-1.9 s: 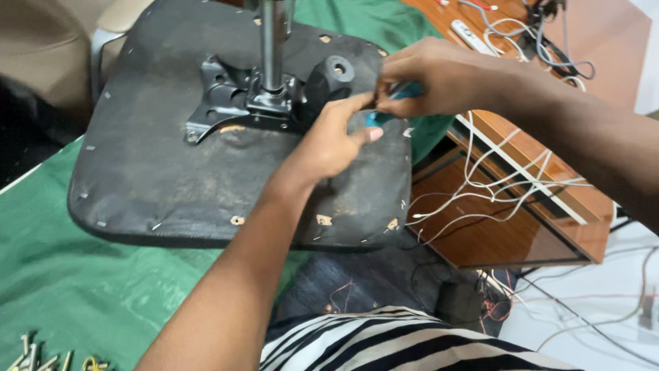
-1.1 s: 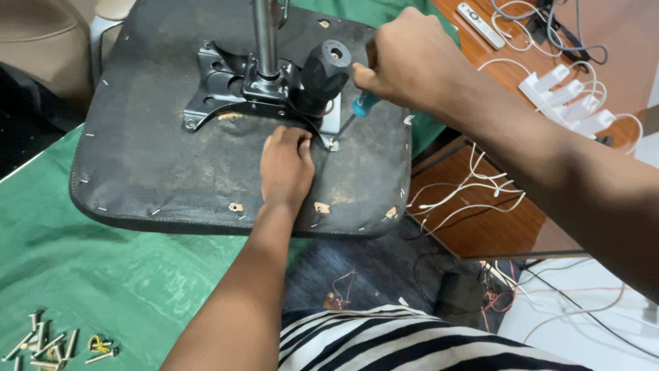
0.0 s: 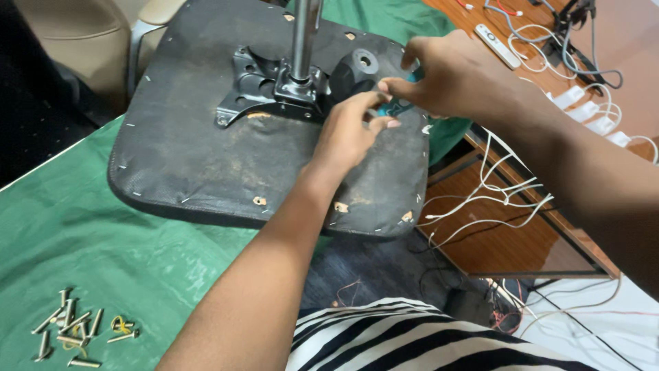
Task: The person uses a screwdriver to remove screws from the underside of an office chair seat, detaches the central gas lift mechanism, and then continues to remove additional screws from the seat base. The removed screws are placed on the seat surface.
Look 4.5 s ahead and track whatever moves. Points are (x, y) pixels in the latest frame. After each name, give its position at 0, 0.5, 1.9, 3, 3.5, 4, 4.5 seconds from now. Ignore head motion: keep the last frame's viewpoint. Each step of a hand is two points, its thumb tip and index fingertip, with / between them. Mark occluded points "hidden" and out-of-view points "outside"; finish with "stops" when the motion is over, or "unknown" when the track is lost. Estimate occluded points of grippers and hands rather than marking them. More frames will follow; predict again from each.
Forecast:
left hand: (394, 123)/(384, 100) (327, 136)/(324, 133) (344, 148)/(344, 135) (341, 145)/(340, 129) (390, 132)/(378, 115) (393, 121)/(383, 88) (356, 130)/(335, 109)
right hand: (391, 89)/(415, 69) (382, 106)/(410, 84) (383, 107)/(395, 78) (400, 120)/(378, 101) (389, 124)/(378, 78) (392, 96)/(387, 54) (379, 89)/(407, 62)

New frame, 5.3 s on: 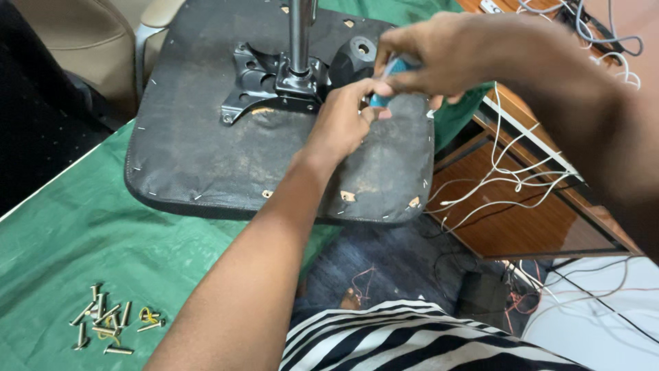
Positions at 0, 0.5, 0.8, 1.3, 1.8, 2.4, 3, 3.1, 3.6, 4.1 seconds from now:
teal and grey screwdriver: (380, 98) (370, 111) (381, 108) (394, 107) (406, 95) (400, 116) (415, 108) (415, 109) (401, 104) (404, 99)
left hand: (389, 112)/(380, 83) (326, 135)/(322, 127) (329, 143)/(328, 127) (397, 129)/(384, 100) (401, 122)/(406, 68) (402, 125)/(403, 91) (417, 122)/(417, 83) (415, 122)/(414, 87) (410, 119)/(407, 81) (413, 115)/(409, 70)
right hand: (385, 91)/(396, 73) (375, 103)/(377, 70) (418, 105)/(383, 95) (395, 124)/(372, 67) (397, 93)/(412, 57) (410, 112)/(414, 80) (437, 98)/(438, 63) (438, 107)/(435, 77) (424, 93)/(424, 63) (429, 83)/(430, 46)

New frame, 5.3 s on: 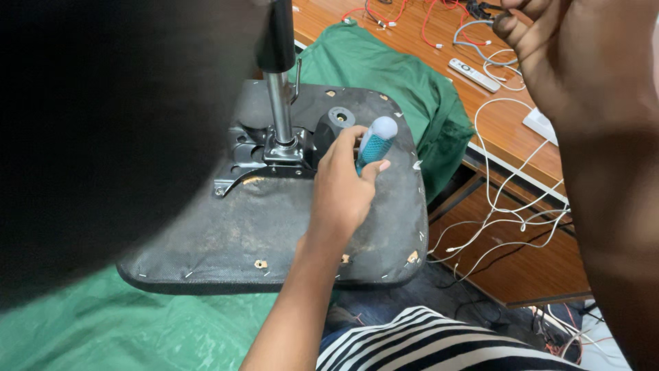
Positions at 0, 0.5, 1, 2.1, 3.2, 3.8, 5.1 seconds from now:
left hand: (384, 163)/(365, 132) (389, 164)/(366, 137) (380, 166)/(369, 131) (388, 163)/(373, 129) (329, 210)/(326, 188) stops
right hand: outside (384, 132)/(379, 112) (374, 159)/(372, 123) (383, 142)/(377, 115) (378, 139)/(374, 116) (388, 138)/(382, 112) (389, 147)/(385, 121)

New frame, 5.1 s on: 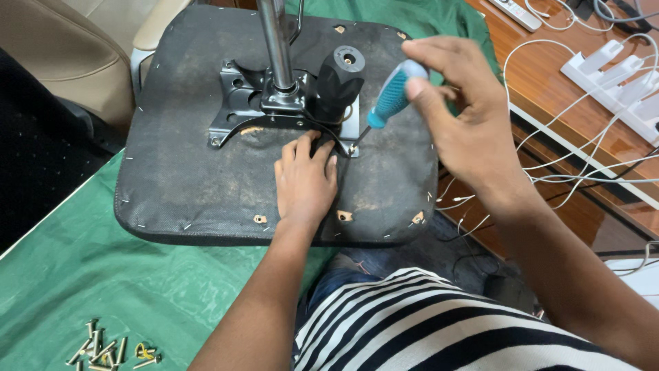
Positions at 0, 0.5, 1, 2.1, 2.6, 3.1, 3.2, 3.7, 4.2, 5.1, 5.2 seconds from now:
right hand: (410, 88)/(407, 54) (421, 78)/(420, 47) (412, 86)/(415, 51) (426, 86)/(422, 52) (419, 91)/(417, 56) (432, 82)/(433, 48) (425, 91)/(428, 57) (427, 85)/(429, 45) (424, 89)/(433, 49) (431, 83)/(437, 47) (427, 84)/(432, 43)

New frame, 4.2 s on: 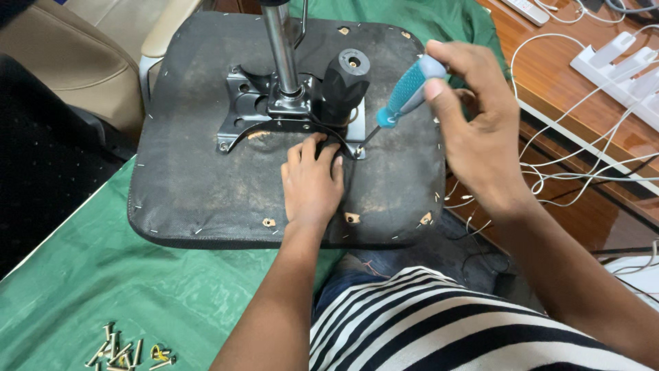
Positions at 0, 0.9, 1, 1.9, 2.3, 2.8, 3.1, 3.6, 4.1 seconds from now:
teal and grey screwdriver: (393, 110) (397, 109) (397, 109) (398, 111) (398, 109) (391, 113) (442, 100) (404, 139) (396, 144)
left hand: (340, 162)/(335, 145) (339, 162)/(334, 144) (339, 162)/(334, 144) (339, 162)/(335, 144) (339, 162)/(334, 144) (339, 162)/(335, 145) (339, 159)/(335, 143) (358, 154)/(364, 144) (367, 153)/(354, 148)
right hand: (428, 91)/(436, 51) (435, 84)/(440, 49) (431, 86)/(435, 45) (433, 85)/(434, 50) (441, 88)/(438, 46) (418, 93)/(430, 62) (509, 70)/(528, 64) (419, 168)/(431, 154) (400, 182)/(412, 159)

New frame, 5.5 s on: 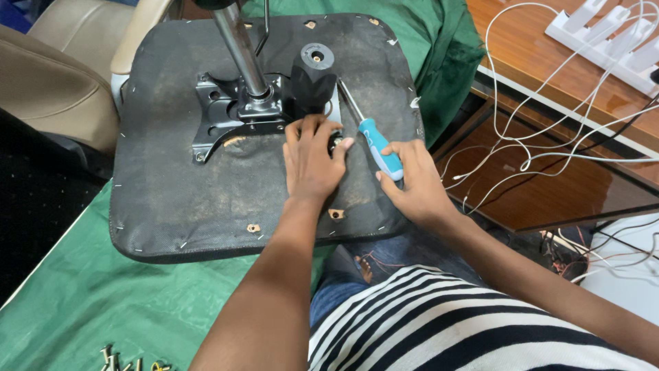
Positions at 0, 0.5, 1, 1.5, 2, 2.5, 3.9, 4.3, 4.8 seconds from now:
left hand: (349, 142)/(339, 130) (346, 143)/(341, 141) (349, 145)/(331, 140) (353, 143)/(338, 130) (352, 145)/(332, 140) (356, 149)/(332, 130) (350, 144)/(328, 141) (354, 147)/(330, 136) (349, 147)/(333, 130)

